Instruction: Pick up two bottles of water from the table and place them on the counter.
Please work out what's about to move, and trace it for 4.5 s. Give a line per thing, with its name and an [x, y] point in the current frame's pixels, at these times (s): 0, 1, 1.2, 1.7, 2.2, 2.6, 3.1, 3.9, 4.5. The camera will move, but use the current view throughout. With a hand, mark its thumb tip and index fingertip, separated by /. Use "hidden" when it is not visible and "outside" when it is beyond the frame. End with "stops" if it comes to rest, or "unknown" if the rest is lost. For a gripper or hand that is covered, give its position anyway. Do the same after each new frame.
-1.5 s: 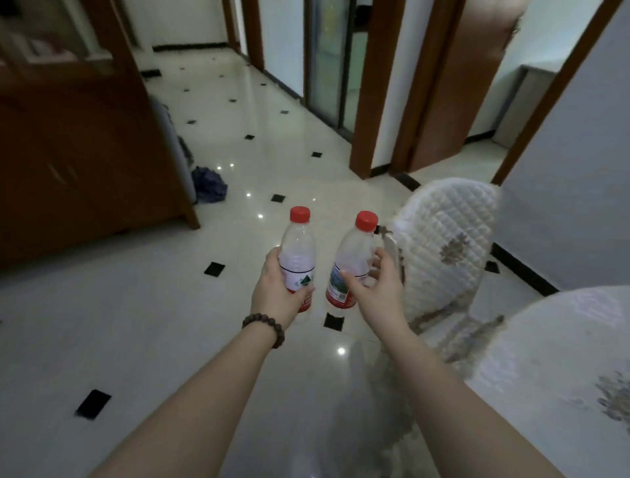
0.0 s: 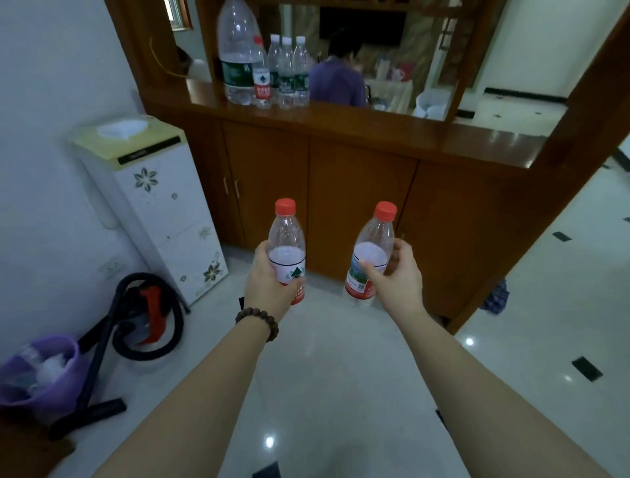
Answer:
red-capped water bottle with green mountain logo: [286, 251] [305, 82] [313, 76] [316, 78] [315, 78] [316, 78] [316, 78] hidden hidden
red-capped water bottle with landscape picture: [370, 252] [347, 87] [348, 81] [339, 76] [338, 78] [339, 79] [339, 79] hidden hidden
left hand: [305, 279]/[279, 243] [316, 96]/[299, 74] [323, 90]/[305, 67] [324, 89]/[308, 73] [326, 91]/[304, 74] [330, 89]/[310, 76] [368, 110]/[362, 98] [494, 228]/[515, 215] outside
right hand: [363, 260]/[388, 239] [343, 86]/[360, 78] [345, 80]/[360, 72] [334, 74]/[345, 68] [334, 81]/[348, 70] [347, 82]/[361, 74] [389, 108]/[405, 104] [513, 263]/[551, 283] outside

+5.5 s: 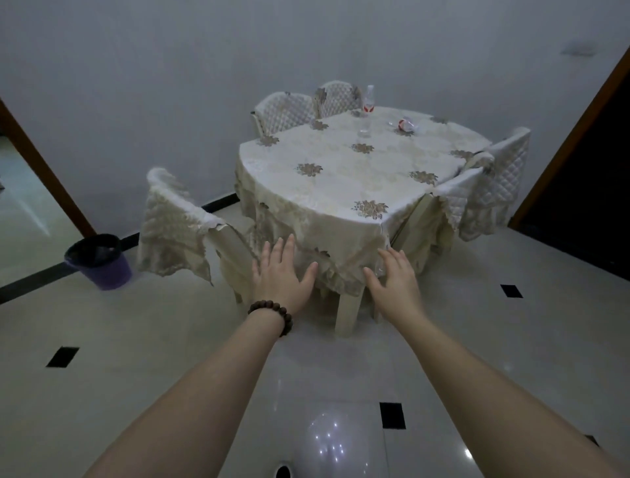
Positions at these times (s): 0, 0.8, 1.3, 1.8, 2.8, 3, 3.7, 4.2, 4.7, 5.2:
white-capped water bottle with red and white label: [367, 110] [367, 110] [367, 110] [367, 110] [367, 110] [367, 110] [367, 110] [365, 106] [375, 99] [413, 87]
white-capped water bottle with red and white label: [405, 126] [405, 126] [405, 126] [405, 126] [405, 126] [405, 126] [400, 120] [402, 101] [410, 96] [427, 82]
left hand: [313, 259]/[290, 233] [441, 179]/[430, 162] [509, 151]/[493, 138] [487, 122]/[471, 114] [430, 108]/[416, 104] [420, 112]/[407, 107] [399, 122]/[386, 120] [377, 101]/[360, 100] [387, 94]/[376, 92] [424, 80]/[415, 77]
right hand: [366, 267]/[380, 248] [485, 194]/[499, 189] [549, 157]/[559, 152] [515, 125]/[518, 120] [438, 107]/[432, 100] [424, 113]/[415, 104] [406, 121]/[397, 114] [403, 101]/[401, 97] [411, 94]/[409, 92] [431, 81]/[425, 78]

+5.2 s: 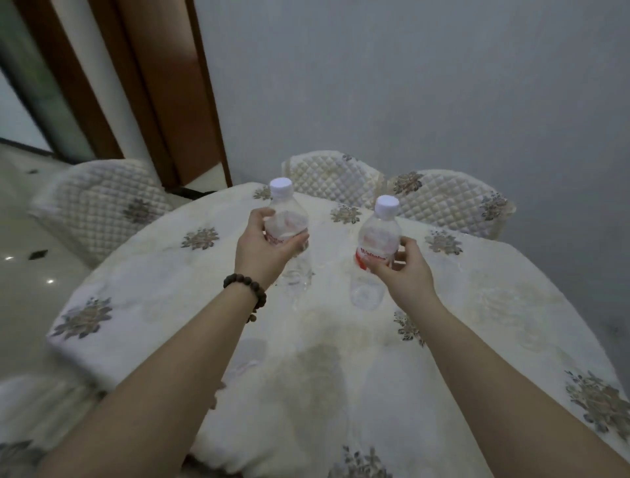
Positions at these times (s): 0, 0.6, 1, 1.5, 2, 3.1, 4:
white-capped water bottle with red and white label: [287, 232] outside outside hidden outside outside outside
white-capped water bottle with red and white label: [375, 252] [32, 331] outside outside outside outside outside
left hand: [306, 234]/[278, 213] outside unknown
right hand: [363, 255]/[385, 240] outside/[43, 302] outside outside outside outside outside

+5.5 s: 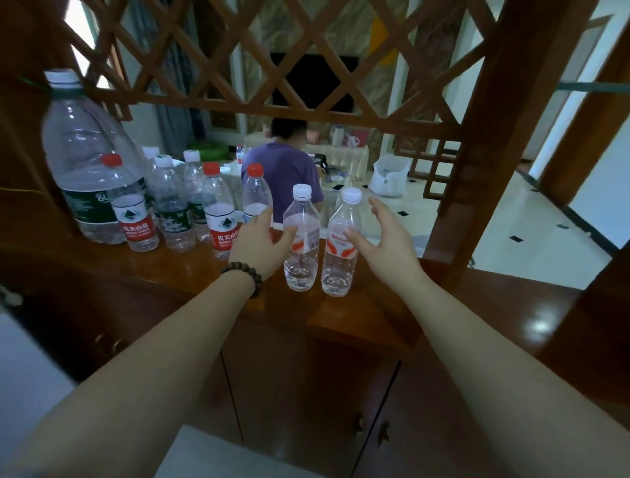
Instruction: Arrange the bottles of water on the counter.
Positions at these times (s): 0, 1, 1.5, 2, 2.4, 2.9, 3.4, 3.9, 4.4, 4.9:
red-capped water bottle with green mountain logo: [220, 212] [220, 212] [220, 212] [220, 212] [220, 212] [220, 212] [220, 212] [220, 212] [215, 214] [175, 218]
red-capped water bottle with landscape picture: [258, 202] [258, 202] [258, 202] [258, 202] [258, 202] [258, 202] [258, 202] [258, 202] [254, 211] [204, 202]
small white-capped bottle with green label: [172, 205] [172, 205] [172, 205] [172, 205] [172, 205] [162, 209] [150, 208] [151, 198] stops
small white-capped bottle with green label: [197, 195] [197, 195] [197, 195] [197, 195] [197, 195] [191, 197] [179, 197] [177, 171] stops
small white-capped bottle with green label: [153, 187] [153, 187] [150, 189] [145, 186] [149, 169] stops
left hand: [294, 223]/[269, 204] [114, 191]/[86, 157] [122, 200]/[116, 153] [130, 199]/[115, 148] [166, 174]/[157, 142] [165, 189]/[158, 154] [152, 191]/[142, 153] [195, 176]/[185, 146] [216, 207]/[210, 160] [177, 210]/[163, 161]
right hand: [345, 228]/[369, 193] [140, 160]/[145, 147] [144, 156]/[145, 144] [137, 155]/[140, 144] [178, 148]/[178, 133] [178, 164]/[178, 156] [165, 162]/[162, 149] [208, 154]/[210, 135] [246, 180]/[248, 166] [192, 169]/[191, 157]

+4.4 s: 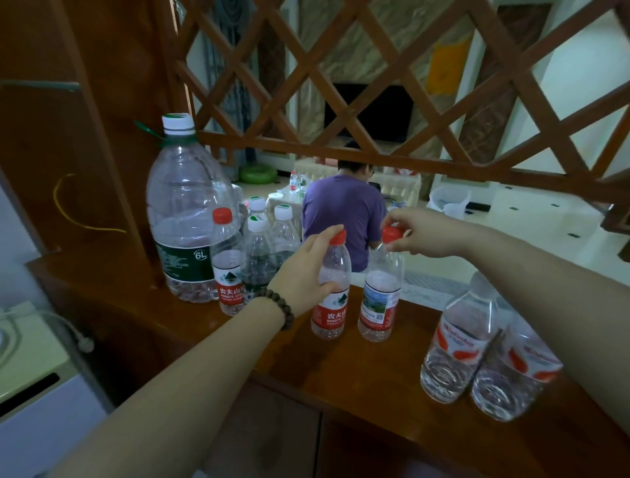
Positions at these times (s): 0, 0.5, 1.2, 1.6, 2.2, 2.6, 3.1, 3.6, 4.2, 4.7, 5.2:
red-capped water bottle with green mountain logo: [332, 286] [288, 291] [287, 287] [286, 282] stops
red-capped water bottle with landscape picture: [382, 286] [321, 272] [317, 270] [328, 253] stops
white-capped water bottle with red and white label: [461, 339] [461, 339] [461, 339] [461, 339] [461, 339] [442, 343] [360, 315] [336, 306] [324, 303] [316, 298] [317, 299]
white-capped water bottle with red and white label: [520, 363] [520, 363] [520, 363] [520, 363] [520, 363] [624, 407] [439, 303] [376, 282] [371, 279] [359, 274] [360, 275]
left hand: [342, 283]/[341, 224] [297, 287]/[288, 226] [295, 288]/[280, 221] [349, 266]/[334, 228] [506, 349]/[483, 266] [479, 346]/[456, 282] [390, 306]/[362, 255] [364, 289]/[324, 251] [361, 317]/[273, 295] [350, 310]/[275, 291] [355, 313]/[276, 295]
right hand: [382, 250]/[380, 230] [315, 233]/[311, 216] [310, 234]/[302, 206] [359, 231]/[349, 198] [556, 331]/[574, 255] [528, 332]/[530, 296] [406, 277]/[398, 251] [365, 265]/[343, 237] [358, 301]/[350, 271] [350, 293]/[343, 271] [349, 293]/[341, 271]

